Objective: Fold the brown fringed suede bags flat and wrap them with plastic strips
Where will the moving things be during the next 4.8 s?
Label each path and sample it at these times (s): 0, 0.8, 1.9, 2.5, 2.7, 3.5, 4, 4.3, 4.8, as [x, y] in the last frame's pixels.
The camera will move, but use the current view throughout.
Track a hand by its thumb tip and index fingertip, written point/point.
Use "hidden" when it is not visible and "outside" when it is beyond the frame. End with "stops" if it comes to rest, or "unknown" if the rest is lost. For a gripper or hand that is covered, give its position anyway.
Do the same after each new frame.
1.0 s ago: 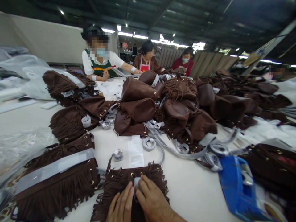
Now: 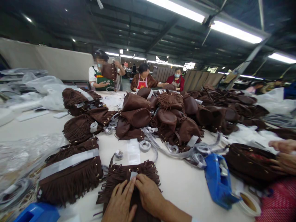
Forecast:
translucent plastic strip: [133, 152] [133, 152] [133, 152] [133, 152] [133, 152] [134, 155] outside outside outside
plastic-wrapped rolled strap: [134, 177] [134, 177] [134, 178] [134, 178] [134, 178] [134, 181] [134, 183] [133, 184] [135, 186]
left hand: [130, 201]/[135, 183] [131, 199]/[135, 185] [132, 201]/[137, 186] [127, 202]/[137, 187] [128, 201]/[137, 186] [133, 204]/[137, 186] [135, 206]/[136, 186] stops
right hand: [139, 193]/[131, 184] [128, 164]/[129, 165] [124, 170]/[126, 169] [123, 169]/[125, 170] [123, 168]/[125, 170] [141, 158]/[140, 157] outside outside outside

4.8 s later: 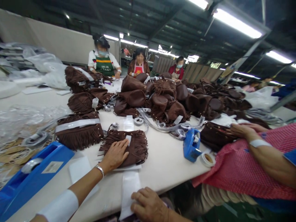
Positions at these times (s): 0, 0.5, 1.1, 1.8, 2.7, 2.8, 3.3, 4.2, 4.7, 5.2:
translucent plastic strip: [130, 190] [129, 186] [130, 186] [132, 183] stops
left hand: [127, 151]/[129, 141] [128, 150]/[130, 141] [130, 151]/[133, 142] [132, 156]/[136, 147] [131, 167]/[137, 152] [131, 166]/[137, 152] [132, 168]/[136, 151] [131, 169]/[131, 153] [131, 153]/[130, 148] [133, 153]/[132, 142]
right hand: [132, 210]/[134, 207] [127, 216]/[129, 209] [131, 217]/[131, 202] [140, 170]/[143, 153] [144, 161]/[147, 148] [148, 158]/[146, 151] [148, 156]/[143, 152] [128, 144]/[128, 143] [132, 142]/[128, 137] [131, 136]/[129, 132]

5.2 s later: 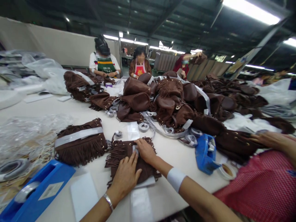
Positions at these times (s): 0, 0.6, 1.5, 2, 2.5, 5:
translucent plastic strip: [141, 204] [140, 212] [140, 211] [141, 211] [141, 207] [134, 132]
right hand: [137, 148]/[135, 143] [151, 207]/[150, 203] outside outside [175, 194]/[176, 207] [140, 133]/[139, 133]

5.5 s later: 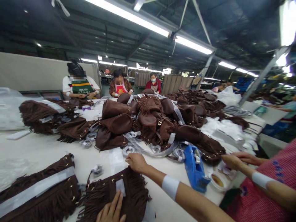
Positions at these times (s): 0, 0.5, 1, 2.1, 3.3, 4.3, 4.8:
translucent plastic strip: [118, 161] [117, 162] [116, 161] [119, 192] [120, 195] outside outside
plastic-wrapped rolled strap: hidden [122, 189] [120, 189] [121, 204] hidden hidden hidden
right hand: [126, 163]/[127, 163] [116, 161]/[119, 159] [118, 150]/[120, 151] [127, 217]/[120, 213] outside outside/[155, 213] outside

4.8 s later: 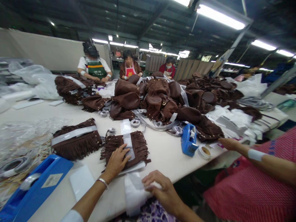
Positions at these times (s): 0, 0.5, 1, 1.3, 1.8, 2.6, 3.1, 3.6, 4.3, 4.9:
translucent plastic strip: [132, 176] [132, 177] [130, 167] [127, 149] [129, 149] [128, 146] stops
left hand: [129, 156]/[130, 151] [128, 156]/[130, 150] [128, 157]/[131, 150] [124, 158]/[129, 152] [124, 158]/[128, 150] [122, 159]/[126, 143] [121, 160]/[129, 148] [127, 155]/[129, 149] [128, 156]/[129, 147] [128, 155]/[129, 147]
right hand: [149, 186]/[147, 187] [138, 219]/[137, 221] [135, 169]/[132, 173] [128, 141]/[128, 142] [130, 143]/[131, 141] [130, 143]/[131, 139] [130, 143]/[131, 140] [129, 142]/[131, 141] [132, 152]/[132, 146] [131, 155]/[132, 146]

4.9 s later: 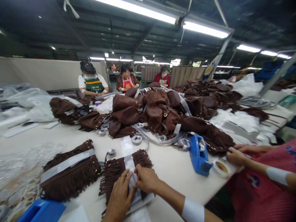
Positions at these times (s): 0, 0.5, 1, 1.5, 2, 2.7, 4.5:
translucent plastic strip: [132, 175] [132, 175] [131, 174] [131, 174] [132, 180] [129, 155] outside
plastic-wrapped rolled strap: hidden hidden hidden hidden hidden [130, 166] [130, 172]
left hand: [132, 187]/[132, 174] [132, 189]/[132, 175] [132, 189]/[132, 174] [130, 188]/[124, 169] [129, 186]/[131, 185] [130, 181]/[132, 181] [135, 188]/[133, 175]
right hand: [136, 187]/[136, 174] [138, 172]/[137, 168] [135, 171]/[134, 165] [133, 173]/[133, 172] [138, 174]/[129, 175] [130, 137]/[131, 139] outside

